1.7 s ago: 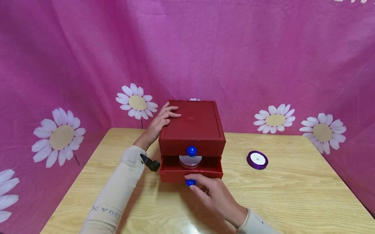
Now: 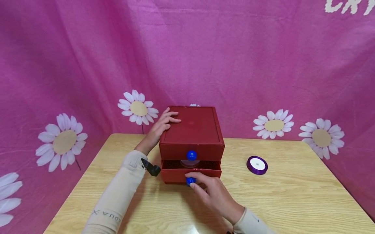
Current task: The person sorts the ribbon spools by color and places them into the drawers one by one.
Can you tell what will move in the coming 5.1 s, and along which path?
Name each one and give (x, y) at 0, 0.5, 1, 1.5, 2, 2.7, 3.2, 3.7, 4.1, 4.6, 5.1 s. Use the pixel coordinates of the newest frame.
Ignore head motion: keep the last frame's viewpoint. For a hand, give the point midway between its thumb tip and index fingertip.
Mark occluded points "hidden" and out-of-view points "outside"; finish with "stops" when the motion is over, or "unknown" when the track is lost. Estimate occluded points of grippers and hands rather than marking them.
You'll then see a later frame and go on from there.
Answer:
right hand: (190, 178) (190, 176) (189, 173) (189, 171) (190, 170) (191, 169) (191, 169) (195, 170) (196, 171) (196, 175) (191, 181)

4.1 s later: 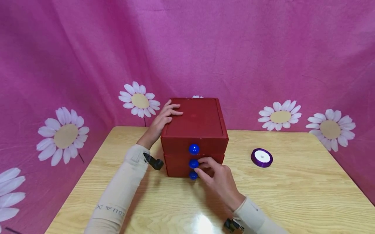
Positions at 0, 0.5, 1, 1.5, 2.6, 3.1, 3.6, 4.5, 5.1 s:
red bottom drawer with blue knob: (193, 173) (193, 173) (193, 173) (193, 173) (193, 173) (193, 174) (193, 175) (194, 180) (193, 183)
right hand: (198, 165) (199, 170) (194, 175) (193, 175) (193, 175) (193, 176) (193, 179) (193, 188) (193, 193)

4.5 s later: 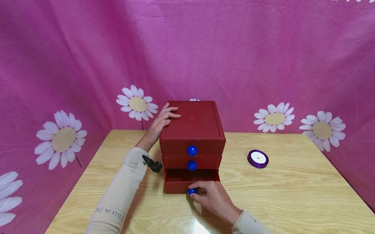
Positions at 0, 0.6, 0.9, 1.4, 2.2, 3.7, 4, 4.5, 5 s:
red bottom drawer with blue knob: (192, 181) (192, 184) (193, 186) (193, 188) (193, 193) (193, 198) stops
right hand: (192, 189) (192, 194) (192, 197) (193, 202) (193, 214) (193, 227) (193, 229) (199, 231) (215, 214)

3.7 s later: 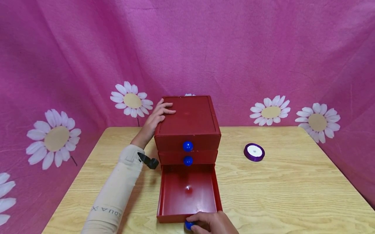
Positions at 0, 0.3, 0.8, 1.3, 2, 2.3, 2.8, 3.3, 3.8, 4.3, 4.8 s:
right hand: (190, 222) (190, 224) (195, 226) (211, 208) (233, 177) (235, 169) (242, 161) (247, 154) (249, 150) stops

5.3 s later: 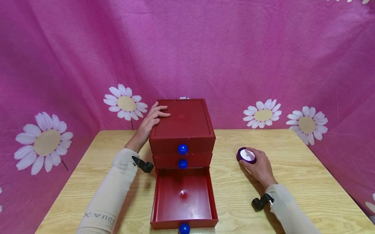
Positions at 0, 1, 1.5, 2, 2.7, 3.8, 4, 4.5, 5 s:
purple ribbon spool: (247, 156) (237, 167) (230, 171) (221, 177) (198, 189) (185, 191) (184, 192) stops
right hand: (244, 154) (234, 166) (228, 171) (219, 176) (195, 189) (183, 191) (182, 191) stops

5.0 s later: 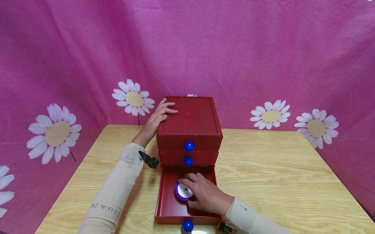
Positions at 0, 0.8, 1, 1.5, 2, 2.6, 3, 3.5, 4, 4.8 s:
right hand: (184, 189) (188, 189) (189, 190) (193, 211) (193, 232) (188, 232) (188, 230) (188, 229) (188, 228) (189, 224)

